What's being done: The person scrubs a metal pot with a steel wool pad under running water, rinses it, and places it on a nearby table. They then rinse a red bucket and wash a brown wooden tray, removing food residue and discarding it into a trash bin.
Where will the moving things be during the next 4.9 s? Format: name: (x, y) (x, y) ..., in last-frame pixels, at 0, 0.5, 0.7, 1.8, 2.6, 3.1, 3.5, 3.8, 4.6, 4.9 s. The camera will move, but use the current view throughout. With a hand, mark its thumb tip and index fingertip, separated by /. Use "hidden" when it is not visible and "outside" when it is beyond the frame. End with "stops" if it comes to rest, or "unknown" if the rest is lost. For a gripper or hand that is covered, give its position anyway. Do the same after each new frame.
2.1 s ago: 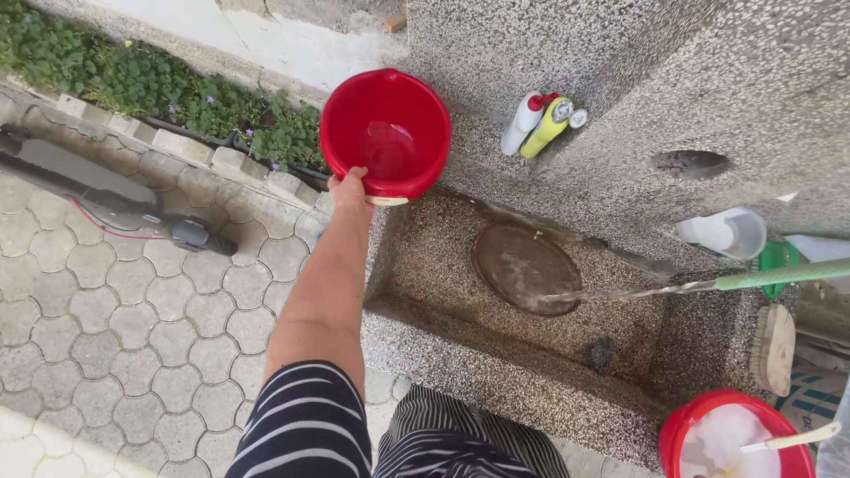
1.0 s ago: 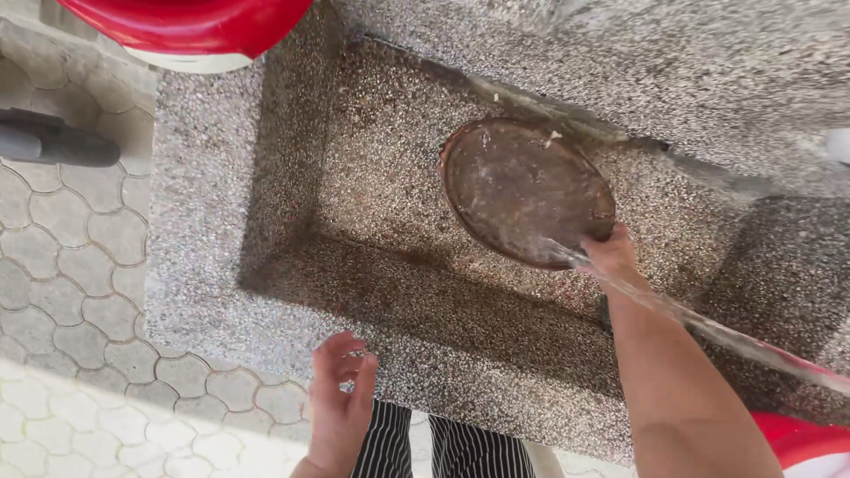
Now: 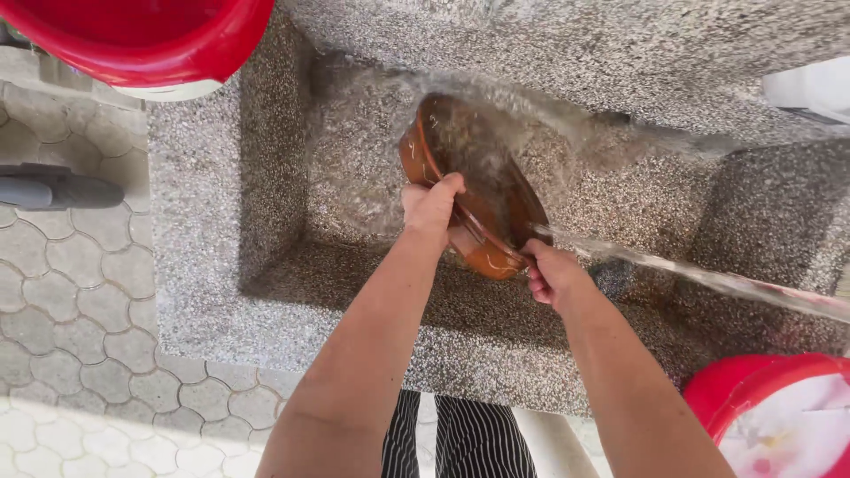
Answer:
brown oval clay dish: (475, 186) (477, 178) (444, 180) (608, 355) (711, 323) (518, 259) (474, 268) (449, 314) (466, 350) (463, 354)
left hand: (464, 187)/(448, 189) (520, 201)/(438, 120) (543, 221)/(486, 108) (556, 444)/(508, 338) outside/(673, 159) (705, 107)/(570, 102) (669, 126)/(505, 121) (487, 199)/(411, 193) (403, 381)/(370, 325) (397, 381)/(376, 332)
right hand: (523, 249)/(527, 262) (441, 280)/(445, 267) (417, 295)/(421, 287) outside/(707, 446) (707, 425)/(755, 370) (562, 375)/(529, 345) (515, 353)/(457, 385) (525, 432)/(534, 352) (552, 330)/(554, 302) (554, 341)/(549, 320)

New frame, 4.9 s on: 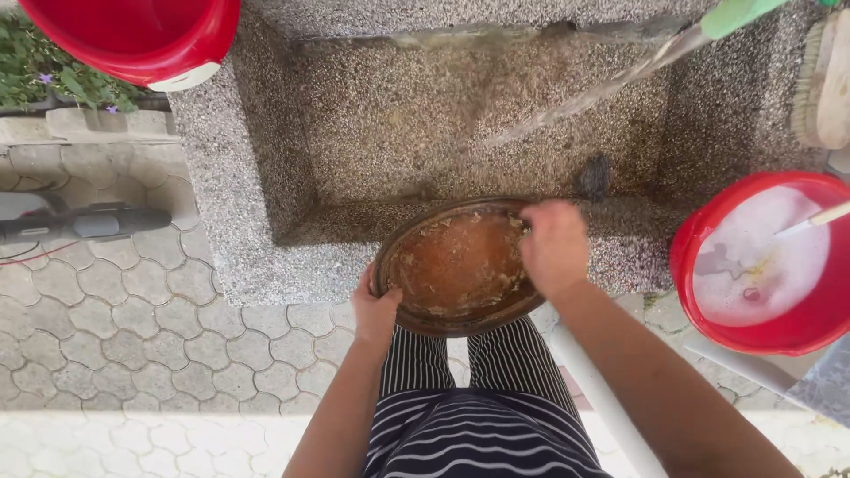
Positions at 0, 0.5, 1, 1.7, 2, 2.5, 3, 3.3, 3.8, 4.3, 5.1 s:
left hand: (408, 289)/(385, 258) (396, 285)/(383, 276) (388, 268)/(372, 257) (380, 260)/(379, 259) (372, 261)/(379, 262) (371, 263)/(381, 266) (369, 263)/(381, 267) (373, 262)/(381, 264) (373, 261)/(380, 266) (378, 261)/(382, 264) (381, 261)/(383, 265)
right hand: (536, 232)/(528, 216) (514, 265)/(522, 260) (490, 252)/(521, 228) (417, 264)/(413, 253) (393, 281)/(389, 265) (414, 257)/(411, 244) (415, 272)/(412, 269) (433, 312)/(434, 311) (446, 311)/(446, 311) (454, 310)/(460, 308) (469, 299)/(459, 264)

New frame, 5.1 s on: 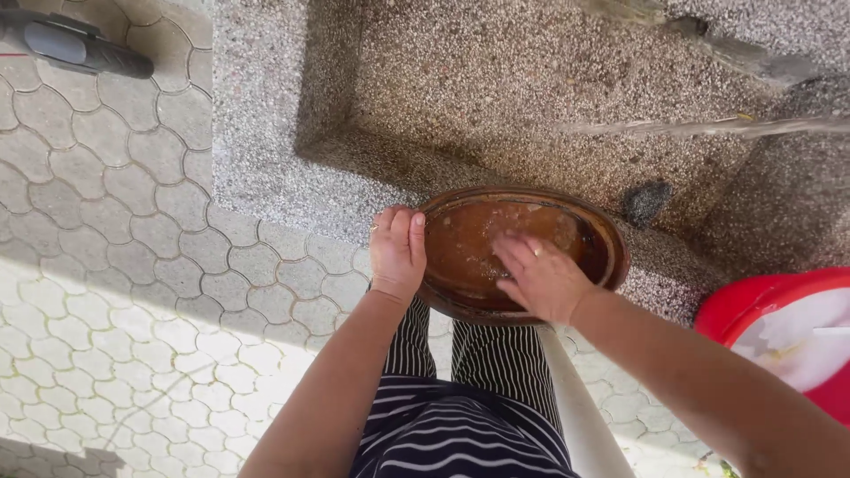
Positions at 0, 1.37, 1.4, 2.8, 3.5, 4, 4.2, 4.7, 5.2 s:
left hand: (420, 217)/(418, 222) (423, 214)/(418, 220) (423, 215)/(418, 219) (423, 217)/(420, 219) (417, 213)/(418, 220) (432, 217)/(417, 221) (433, 216)/(418, 222) (409, 216)/(416, 222) (396, 218)/(414, 224)
right hand: (494, 288)/(494, 247) (503, 276)/(533, 265) (503, 278)/(529, 267) (466, 275)/(480, 280) (446, 239)/(444, 244) (545, 284)/(547, 291) (514, 286)/(515, 293) (417, 240)/(424, 241) (426, 263)/(429, 257)

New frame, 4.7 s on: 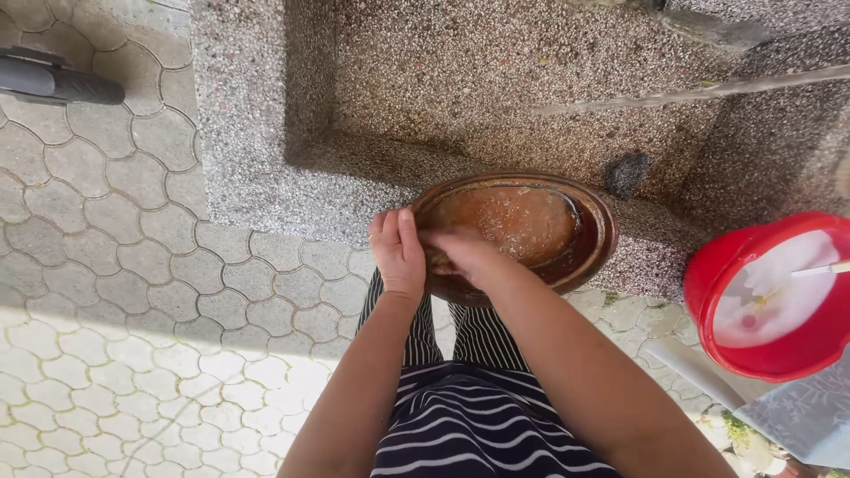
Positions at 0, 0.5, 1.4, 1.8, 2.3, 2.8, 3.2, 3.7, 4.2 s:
clump of food scraps: (437, 260) hidden hidden hidden (458, 265) (591, 258) (600, 251) outside outside
left hand: (403, 214)/(411, 218) (392, 216)/(409, 220) (395, 215)/(407, 220) (398, 213)/(407, 222) (387, 229)/(396, 240) (363, 325)/(366, 323) (315, 454)/(330, 448) outside outside
right hand: (413, 236)/(419, 236) (424, 257)/(426, 252) (497, 275)/(502, 272) (431, 262)/(428, 255) (444, 253)/(439, 251) (591, 241)/(580, 235) (608, 232)/(599, 225) outside outside

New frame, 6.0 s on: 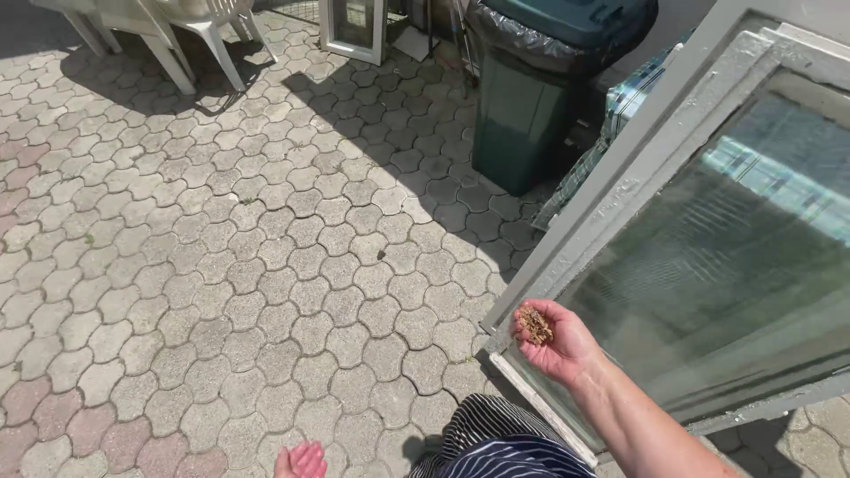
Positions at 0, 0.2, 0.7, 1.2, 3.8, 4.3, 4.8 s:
clump of food scraps: (534, 325) (510, 252) (533, 153) (544, 133) hidden hidden hidden
left hand: (278, 448)/(308, 443) (307, 290)/(318, 295) (431, 67)/(428, 82) outside unknown
right hand: (528, 305)/(526, 309) (507, 236)/(505, 238) (539, 141)/(536, 142) (556, 127)/(551, 127) outside unknown

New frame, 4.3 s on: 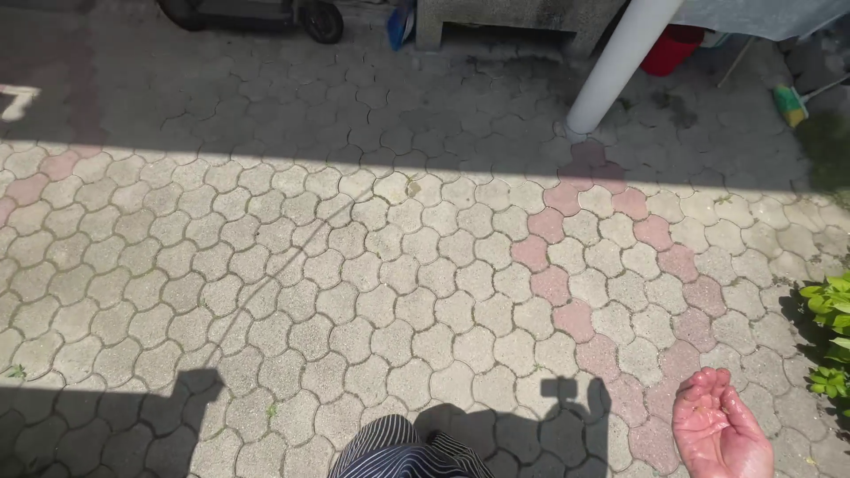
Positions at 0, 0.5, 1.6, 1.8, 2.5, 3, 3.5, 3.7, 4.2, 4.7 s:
right hand: (725, 388)/(724, 371) (688, 49)/(690, 40) outside outside outside outside outside outside outside outside

